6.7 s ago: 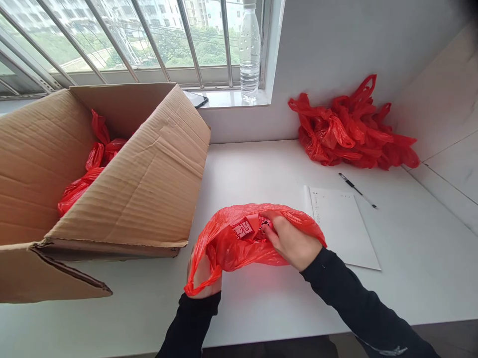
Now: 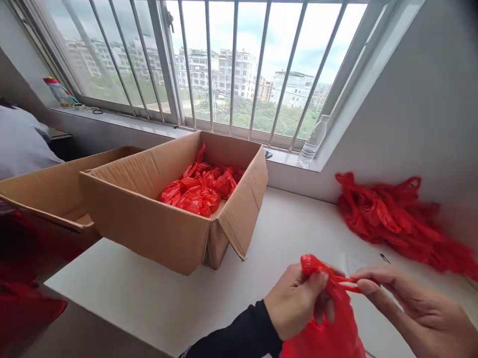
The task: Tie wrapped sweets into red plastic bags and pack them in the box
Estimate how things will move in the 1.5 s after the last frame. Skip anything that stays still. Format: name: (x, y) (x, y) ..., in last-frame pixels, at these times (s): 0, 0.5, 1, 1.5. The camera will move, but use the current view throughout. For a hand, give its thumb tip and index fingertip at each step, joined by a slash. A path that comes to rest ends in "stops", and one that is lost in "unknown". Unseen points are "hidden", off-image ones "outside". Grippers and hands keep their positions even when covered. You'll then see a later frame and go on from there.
red plastic bag of sweets: (329, 320) (341, 320) (343, 315) (335, 320)
left hand: (330, 266)/(344, 292) (344, 323)/(352, 314) (317, 286)/(352, 285) (313, 338)/(314, 295)
right hand: (360, 290)/(356, 282) (350, 280)/(325, 272) (343, 276)/(332, 278) (370, 306)/(365, 302)

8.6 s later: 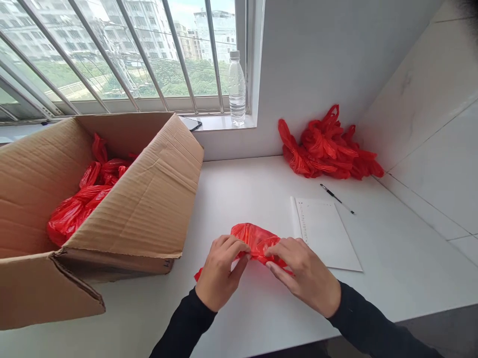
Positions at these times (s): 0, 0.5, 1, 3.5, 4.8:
red plastic bag of sweets: (252, 244) (252, 269) (252, 258) (259, 276) (257, 299)
left hand: (246, 254)/(251, 258) (253, 257)/(252, 247) (230, 254)/(229, 262) (200, 280)/(207, 296) (213, 285)/(229, 303)
right hand: (274, 262)/(268, 261) (270, 255)/(260, 251) (290, 243)/(284, 235) (333, 245)/(340, 211) (292, 262)/(285, 272)

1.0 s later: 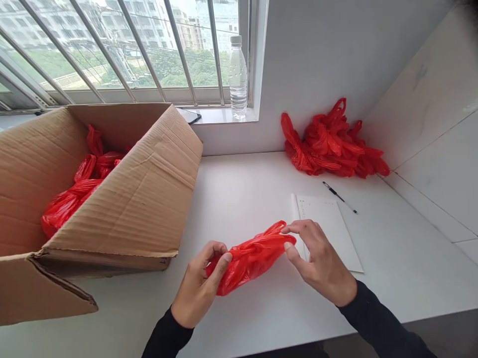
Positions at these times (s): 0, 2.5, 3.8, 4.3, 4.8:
red plastic bag of sweets: (250, 259) (257, 284) (254, 303) (256, 305) (263, 302)
left hand: (227, 254)/(226, 262) (192, 287)/(200, 304) (206, 292)/(223, 311) (207, 288)/(223, 304) (217, 291)/(234, 305)
right hand: (290, 243)/(284, 235) (338, 250)/(350, 215) (292, 262)/(284, 273) (283, 267)/(285, 283) (302, 268)/(302, 286)

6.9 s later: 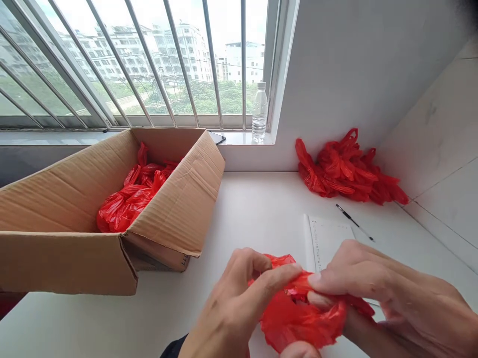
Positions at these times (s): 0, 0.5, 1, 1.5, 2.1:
red plastic bag of sweets: (295, 306) (296, 302) (300, 302) (290, 304) (263, 288)
left hand: (305, 333)/(302, 281) (297, 277)/(300, 272) (298, 248)/(300, 275) (291, 280)/(302, 283) (264, 239)/(276, 251)

